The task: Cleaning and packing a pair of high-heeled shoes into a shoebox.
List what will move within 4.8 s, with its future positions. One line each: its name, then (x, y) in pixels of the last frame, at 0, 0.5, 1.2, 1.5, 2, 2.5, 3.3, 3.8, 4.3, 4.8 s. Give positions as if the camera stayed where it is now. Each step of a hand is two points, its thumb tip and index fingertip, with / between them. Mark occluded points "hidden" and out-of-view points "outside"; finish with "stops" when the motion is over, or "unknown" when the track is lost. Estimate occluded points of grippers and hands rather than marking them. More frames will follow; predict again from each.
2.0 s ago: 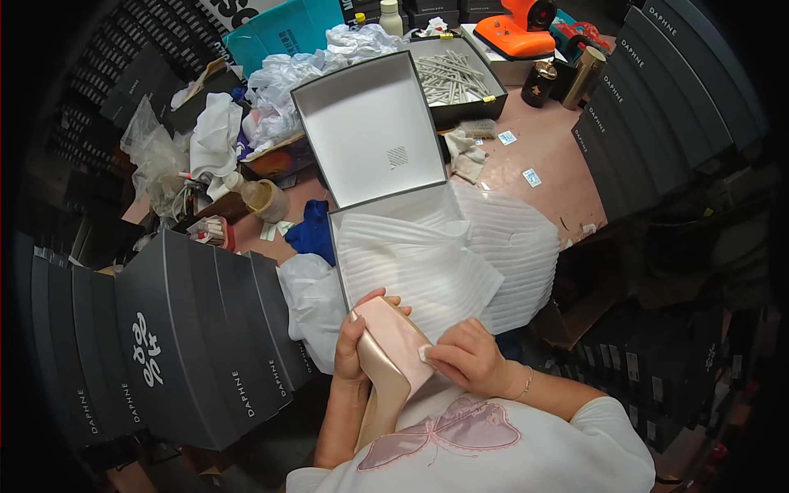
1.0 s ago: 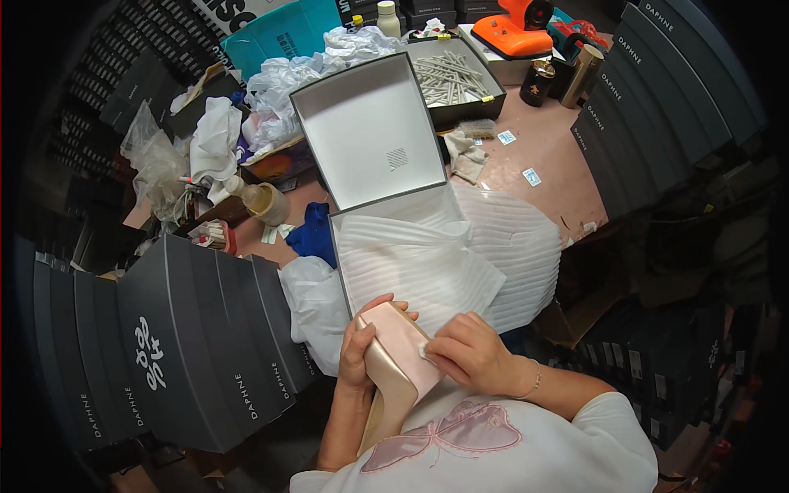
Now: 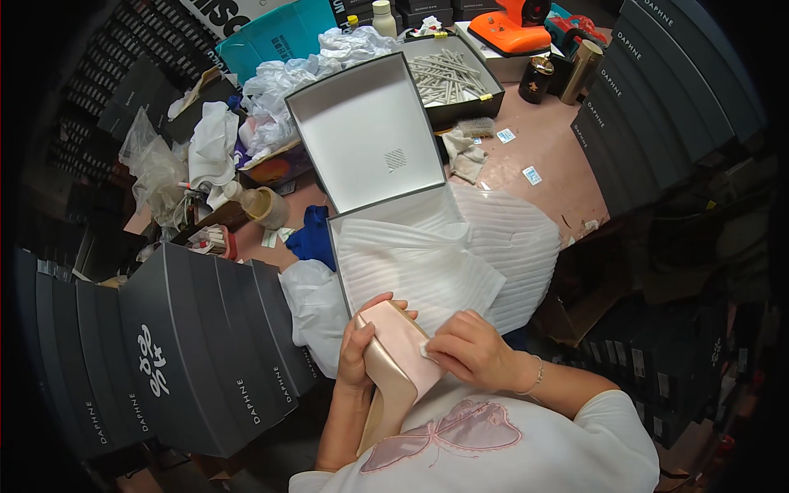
small white cleaning wipe: (424, 350) (432, 368) (434, 368) (436, 369) (452, 322) (433, 364) (425, 346) (429, 348) (418, 350) (415, 342)
right hand: (434, 357)/(432, 348) (441, 370)/(438, 363) (442, 372)/(439, 363) (445, 375)/(441, 368) (460, 322)/(457, 319) (443, 372)/(440, 360) (433, 356)/(432, 348) (439, 360)/(438, 352) (427, 357)/(424, 350) (428, 359)/(423, 351)

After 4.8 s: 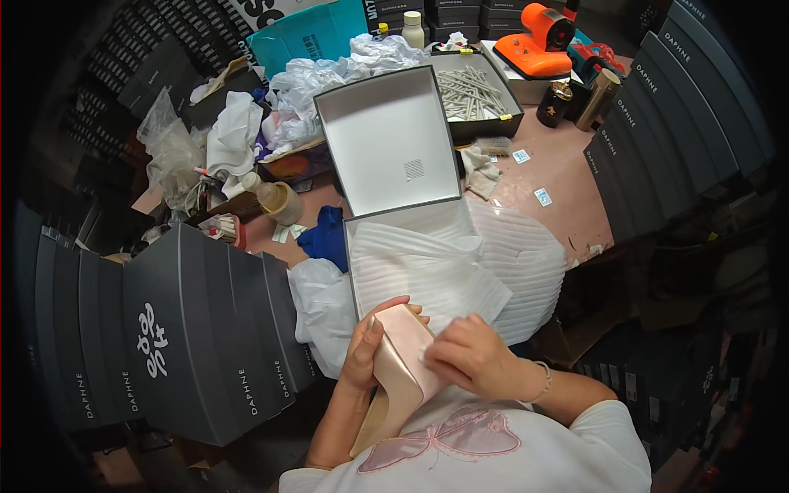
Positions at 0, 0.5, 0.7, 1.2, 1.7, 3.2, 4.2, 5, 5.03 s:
champagne satin platform high-heeled shoe: (402, 376) (403, 375) (401, 376) (403, 378) (394, 373) (397, 374) (350, 344) (330, 318) (330, 317)
small white cleaning wipe: (421, 346) (419, 338) (427, 372) (420, 341) hidden (431, 355) (419, 278) (245, 137) (246, 140)
left hand: (378, 320)/(406, 296) (378, 319)/(408, 295) (377, 322)/(405, 297) (381, 325)/(410, 300) (358, 316)/(389, 295) (370, 317)/(397, 296) (326, 352)/(356, 322) (305, 332)/(341, 306) (303, 331)/(340, 306)
right hand: (433, 364)/(429, 355) (432, 358)/(430, 348) (437, 381)/(434, 373) (427, 353)/(426, 346) (461, 394)/(460, 387) (437, 365)/(438, 356) (421, 281)/(419, 276) (240, 144)/(239, 142) (241, 144)/(240, 141)

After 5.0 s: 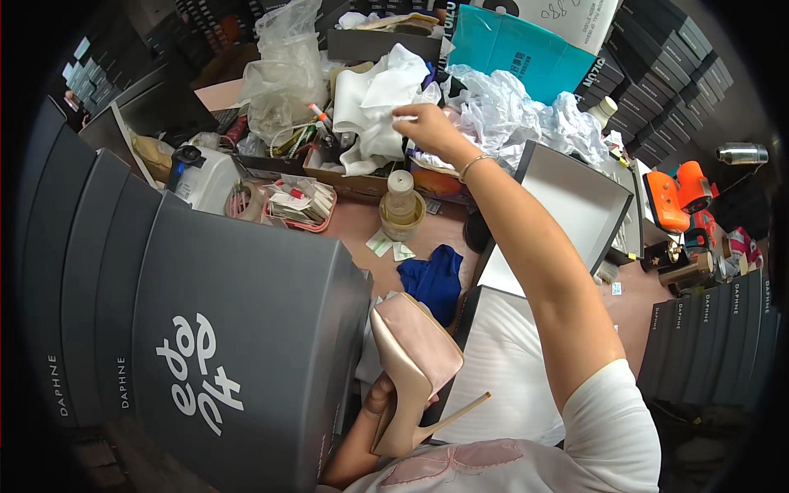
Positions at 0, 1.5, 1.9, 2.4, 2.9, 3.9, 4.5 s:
champagne satin platform high-heeled shoe: (413, 373) (544, 362) (465, 384) (450, 402) (477, 390) (589, 384) (595, 387)
white fabric shoe bag: (370, 345) (370, 345) (370, 345) (370, 345) (370, 345) (461, 337) (464, 336)
left hand: (381, 379)/(422, 362) (442, 383)/(424, 349) (448, 376)/(479, 365) (437, 408)/(484, 394) (466, 384)/(484, 373) (467, 266)/(461, 246) (445, 433)/(450, 424)
right hand: (398, 120)/(394, 113) (551, 414)/(563, 397) (467, 474)/(464, 469) (447, 480)/(434, 476) (464, 484)/(488, 453) (582, 433)/(565, 404) (610, 405)/(591, 374)

